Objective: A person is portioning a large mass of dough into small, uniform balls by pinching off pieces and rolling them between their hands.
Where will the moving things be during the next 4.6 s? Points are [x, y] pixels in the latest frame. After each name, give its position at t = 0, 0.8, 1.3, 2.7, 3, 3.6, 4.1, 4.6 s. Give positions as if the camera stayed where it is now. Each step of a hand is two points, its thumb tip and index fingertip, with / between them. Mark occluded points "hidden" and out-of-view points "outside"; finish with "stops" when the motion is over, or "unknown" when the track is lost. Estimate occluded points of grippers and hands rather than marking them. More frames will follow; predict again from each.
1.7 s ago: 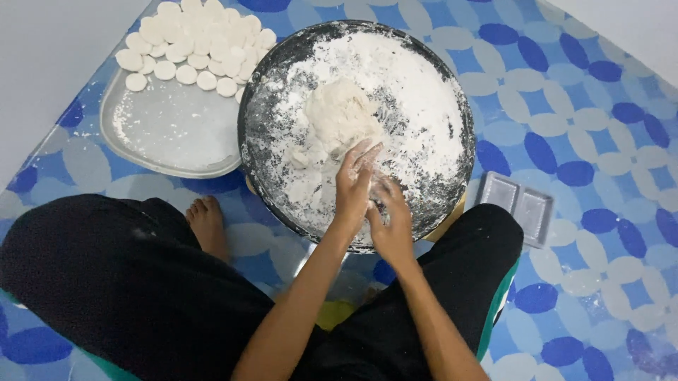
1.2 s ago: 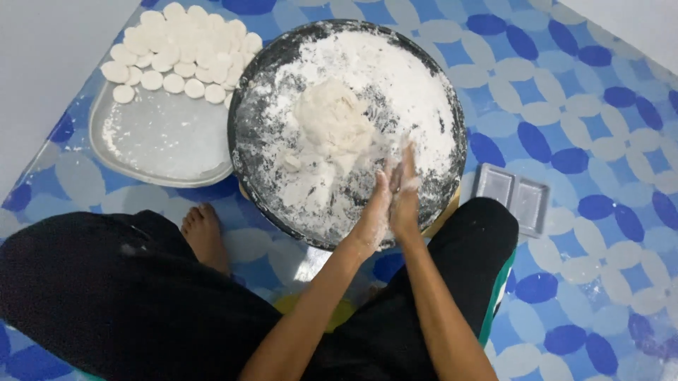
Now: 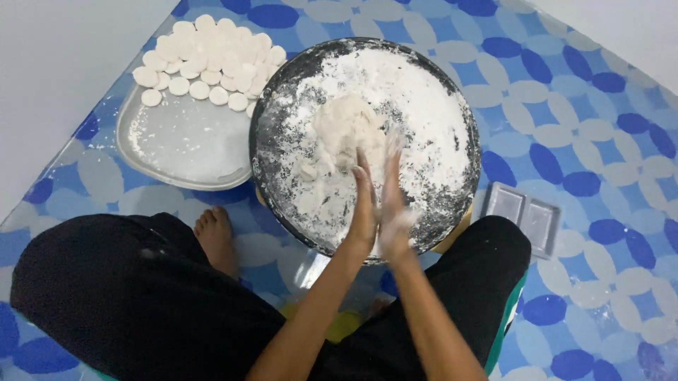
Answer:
small white dough piece: hidden [345, 219] [346, 208] [360, 213] [358, 173] [380, 217] [354, 197] [384, 201]
left hand: [354, 167]/[358, 145] [305, 162]/[322, 134] [310, 161]/[335, 146] [325, 163]/[336, 152] [327, 162]/[348, 150] [379, 197]/[369, 178] [343, 144]/[338, 154] [389, 202]/[391, 197]
right hand: [421, 215]/[395, 139] [334, 193]/[349, 150] [398, 175]/[360, 120] [393, 182]/[375, 125] [397, 167]/[360, 117] [406, 171]/[393, 116] [357, 203]/[358, 190] [377, 204]/[375, 178]

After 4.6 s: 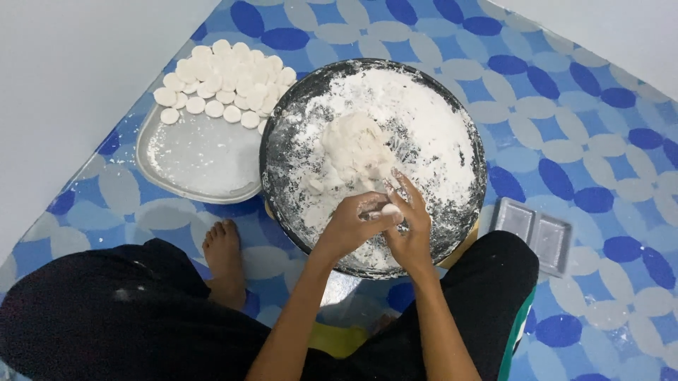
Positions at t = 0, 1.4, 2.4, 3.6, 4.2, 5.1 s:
small white dough piece: [391, 212] [393, 230] [391, 225] [395, 225] [402, 225] [391, 220]
left hand: [395, 213]/[397, 208] [395, 219]/[372, 243] [396, 235]/[368, 243] [403, 232]/[383, 240] [404, 229]/[386, 240] [397, 232]/[384, 238]
right hand: [384, 214]/[382, 189] [375, 218]/[394, 175] [359, 222]/[374, 190] [363, 218]/[374, 205] [371, 215]/[381, 198] [375, 214]/[378, 194]

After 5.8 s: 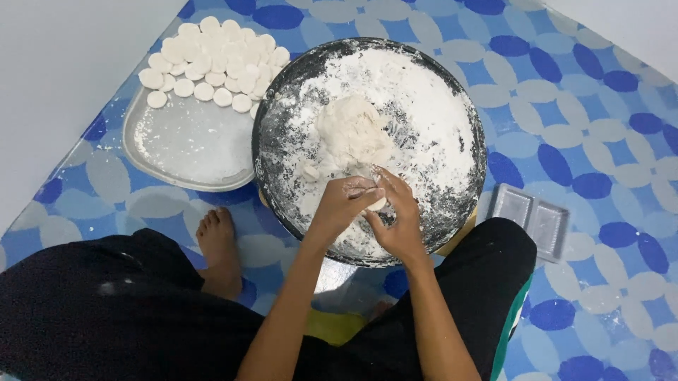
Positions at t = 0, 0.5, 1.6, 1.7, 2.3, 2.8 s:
small white dough piece: [376, 202] [388, 201] [378, 195] [380, 197] [385, 203] [389, 209]
left hand: [381, 190]/[378, 190] [390, 196]/[391, 204] [371, 185]/[377, 191] [376, 186]/[381, 188] [393, 207]/[389, 210] [394, 206]/[378, 226]
right hand: [363, 210]/[370, 181] [373, 202]/[376, 178] [368, 203]/[379, 179] [367, 203]/[382, 177] [370, 202]/[379, 177] [373, 206]/[383, 170]

